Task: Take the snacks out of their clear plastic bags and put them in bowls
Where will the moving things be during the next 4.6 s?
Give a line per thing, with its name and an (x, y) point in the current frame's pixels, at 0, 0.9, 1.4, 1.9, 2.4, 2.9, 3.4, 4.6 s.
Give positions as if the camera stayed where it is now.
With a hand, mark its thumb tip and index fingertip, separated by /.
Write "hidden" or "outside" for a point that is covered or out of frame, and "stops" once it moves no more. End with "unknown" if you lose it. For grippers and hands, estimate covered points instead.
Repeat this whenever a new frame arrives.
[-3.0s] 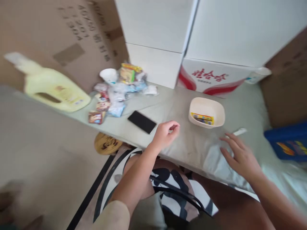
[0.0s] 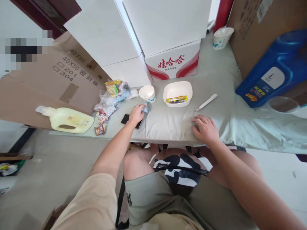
white utility knife: (207, 102) (207, 104) (193, 112) (200, 111) stops
blue snack packet: (145, 109) (170, 117) (165, 110) (169, 118) (169, 118) (175, 115) (172, 115) (177, 123)
clear plastic bag: (145, 107) (170, 116) (165, 108) (170, 118) (167, 117) (170, 116) (169, 115) (175, 126)
left hand: (142, 113)/(147, 107) (172, 121)/(166, 107) (167, 112)/(160, 104) (164, 109)/(163, 111) (161, 112)/(157, 109) (155, 111)/(156, 110) (161, 120)/(162, 121) (159, 130)/(161, 132)
right hand: (194, 125)/(192, 122) (204, 107)/(202, 105) (191, 113)/(192, 113) (176, 124)/(175, 116) (175, 121)/(174, 120) (192, 113)/(188, 114) (180, 119)/(179, 114) (194, 130)/(192, 135)

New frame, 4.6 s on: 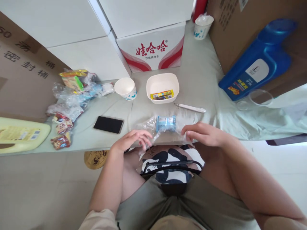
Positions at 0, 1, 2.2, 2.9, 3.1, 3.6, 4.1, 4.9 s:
blue snack packet: (166, 124) (166, 125) (158, 88) stops
clear plastic bag: (164, 128) (151, 132) (160, 122) stops
left hand: (147, 136)/(149, 138) (145, 108)/(145, 113) (154, 134)/(155, 123) (148, 127)/(152, 125) (148, 128)/(153, 125) (148, 137)/(153, 122) (138, 119)/(138, 117) (134, 112)/(135, 115)
right hand: (187, 132)/(184, 136) (163, 130)/(158, 119) (172, 135)/(167, 124) (173, 138)/(167, 132) (172, 133)/(169, 131) (181, 121)/(177, 123) (187, 119)/(185, 122) (185, 115)/(187, 109)

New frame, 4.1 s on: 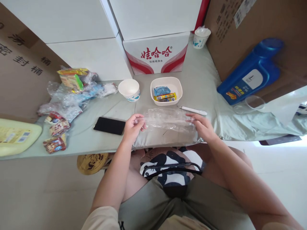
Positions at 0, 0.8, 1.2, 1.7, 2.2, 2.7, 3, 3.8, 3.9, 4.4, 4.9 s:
clear plastic bag: (167, 121) (166, 121) (167, 123) (170, 126) (158, 123) (163, 120) (165, 120) (166, 118) (166, 116) (167, 111) (164, 117)
left hand: (145, 120)/(143, 118) (139, 113)/(140, 116) (142, 118)/(143, 119) (151, 118)/(149, 111) (148, 111)/(151, 105) (165, 115)/(165, 114) (156, 114)/(154, 115) (162, 117)/(160, 114) (161, 115)/(160, 112) (155, 110)/(150, 109) (166, 115)/(163, 111)
right hand: (192, 121)/(190, 124) (189, 117)/(190, 111) (189, 118)/(190, 112) (188, 131)/(183, 116) (170, 129)/(169, 127) (171, 120)/(169, 118) (178, 114)/(176, 117) (173, 116)/(173, 109) (172, 117)/(172, 117) (175, 112)/(176, 108) (165, 114)/(166, 115)

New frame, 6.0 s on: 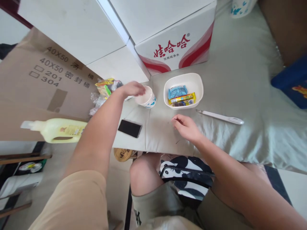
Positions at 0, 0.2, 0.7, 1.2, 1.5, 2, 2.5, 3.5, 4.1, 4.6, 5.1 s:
white utility knife: (221, 117) (221, 117) (221, 117) (221, 117) (221, 117) (221, 117) (221, 117) (221, 117) (221, 117) (195, 122) (201, 123)
blue snack packet: (115, 98) (115, 98) (120, 94) (111, 94) (159, 116) (174, 131) (171, 130) (167, 126) (166, 123) (164, 118) (162, 119)
clear plastic bag: (115, 98) (115, 98) (120, 94) (110, 94) (157, 115) (174, 126) (170, 123) (167, 126) (166, 123) (166, 118) (162, 119)
left hand: (140, 89)/(140, 89) (119, 92)/(121, 90) (120, 96)/(120, 97) (101, 91)/(105, 90) (153, 120)/(154, 116) (167, 130)/(172, 123) (164, 125)/(164, 123) (166, 124)/(167, 120) (166, 127)/(163, 115) (171, 125)/(160, 112) (165, 123)/(157, 115)
right hand: (173, 121)/(172, 124) (172, 122)/(172, 127) (171, 126)/(170, 128) (170, 127)/(169, 129) (174, 131)/(170, 117) (179, 130)/(182, 131) (174, 129)/(176, 120) (178, 132)/(168, 129) (193, 120)/(188, 114) (195, 128)/(194, 131) (199, 125)/(198, 123)

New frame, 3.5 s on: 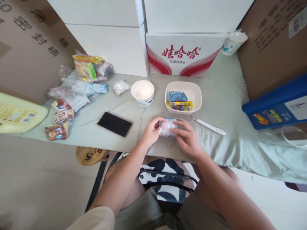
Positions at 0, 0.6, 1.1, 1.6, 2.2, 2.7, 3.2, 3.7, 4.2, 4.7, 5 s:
white utility knife: (210, 127) (210, 127) (194, 128) (195, 129) (206, 129) stops
blue snack packet: (167, 128) (167, 125) (166, 119) (165, 120) (173, 131) (178, 133) (177, 136) (177, 142) (195, 138) (197, 88) (189, 91)
clear plastic bag: (167, 128) (167, 125) (168, 120) (165, 120) (168, 129) (178, 134) (174, 136) (168, 130) (168, 133) (173, 141) (171, 142)
left hand: (166, 126)/(166, 122) (166, 128)/(163, 116) (171, 128)/(161, 113) (167, 125)/(157, 115) (164, 122)/(159, 122) (167, 135)/(167, 126) (168, 125)/(162, 128) (153, 114)/(150, 117) (145, 114)/(143, 119) (159, 122)/(158, 126) (159, 122)/(158, 126)
right hand: (177, 135)/(168, 132) (193, 126)/(189, 120) (196, 133)/(191, 136) (196, 131)/(193, 129) (181, 137)/(177, 130) (202, 136)/(197, 134) (184, 141)/(177, 129) (177, 153)/(178, 141) (193, 145)/(194, 136) (194, 89)/(200, 89) (187, 95)/(191, 87)

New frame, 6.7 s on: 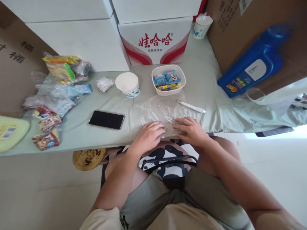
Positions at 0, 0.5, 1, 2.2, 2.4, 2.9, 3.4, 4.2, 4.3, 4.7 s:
clear plastic bag: (164, 116) (168, 114) (167, 116) (169, 119) (168, 125) (163, 122) (167, 117) (165, 121) (165, 119) (165, 117)
left hand: (160, 139)/(166, 135) (145, 114)/(145, 114) (147, 112)/(144, 108) (152, 112)/(150, 102) (153, 115)/(156, 106) (154, 109)/(149, 98) (162, 114)/(164, 112) (161, 116)/(160, 111) (160, 115)/(155, 100) (163, 114)/(161, 111)
right hand: (178, 135)/(172, 128) (194, 114)/(191, 114) (192, 112)/(189, 116) (191, 130)/(185, 115) (184, 141)/(178, 130) (170, 125)/(171, 127) (173, 117)/(171, 114) (175, 112)/(179, 101) (172, 116)/(178, 101) (172, 116)/(169, 115)

